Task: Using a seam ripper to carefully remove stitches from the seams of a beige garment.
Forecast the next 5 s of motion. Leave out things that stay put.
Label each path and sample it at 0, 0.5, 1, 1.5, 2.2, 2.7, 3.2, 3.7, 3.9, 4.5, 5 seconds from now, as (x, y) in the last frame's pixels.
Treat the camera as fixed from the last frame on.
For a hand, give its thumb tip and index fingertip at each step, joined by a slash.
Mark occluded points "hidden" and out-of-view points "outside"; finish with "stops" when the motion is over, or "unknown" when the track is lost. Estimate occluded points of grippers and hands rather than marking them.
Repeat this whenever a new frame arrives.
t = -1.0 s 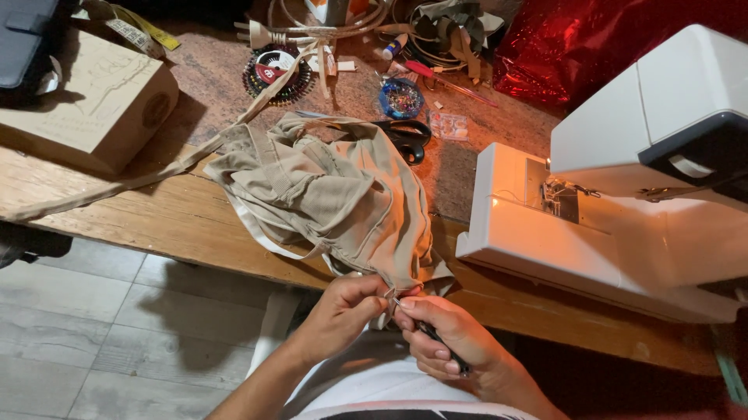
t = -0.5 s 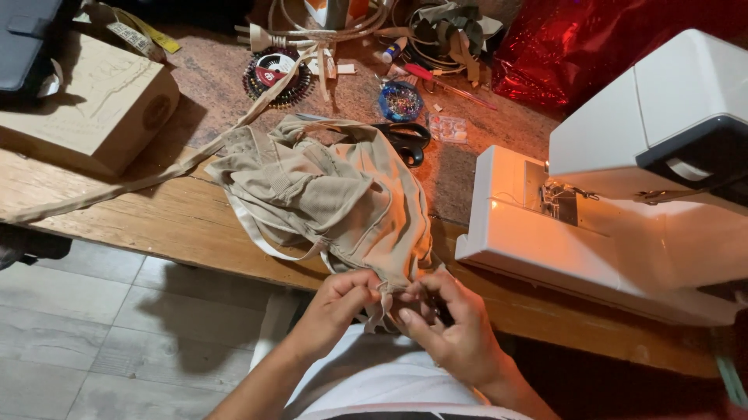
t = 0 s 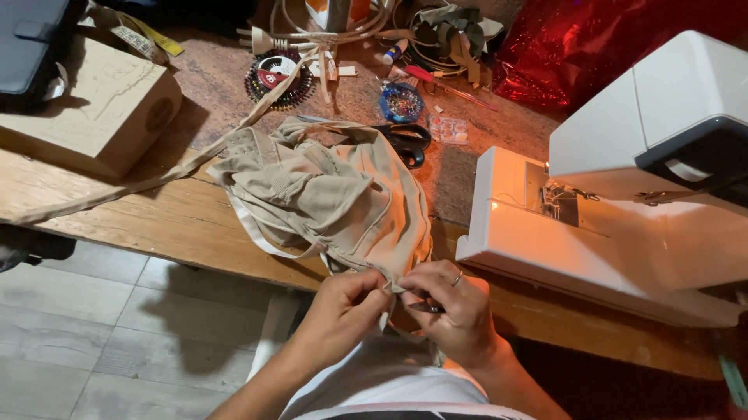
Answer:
black-handled seam ripper: (431, 308) (453, 295) (470, 292) (481, 290) (436, 321) stops
left hand: (387, 294)/(377, 315) (389, 277)/(380, 304) (387, 279)/(380, 294) (395, 278)/(388, 297) (395, 276)/(388, 295) (395, 275)/(385, 297) (395, 276)/(391, 295) (396, 277)/(387, 297) (397, 277)/(388, 298) (396, 277)/(393, 298) (394, 276)/(385, 294)
right hand: (404, 289)/(403, 284) (421, 276)/(421, 269) (434, 274)/(440, 277) (448, 292)/(446, 283) (415, 290)/(412, 317) (414, 288)/(413, 316) (413, 287)/(413, 315) (410, 287)/(414, 314) (413, 290)/(416, 319) (413, 284)/(413, 312) (416, 288)/(418, 315)

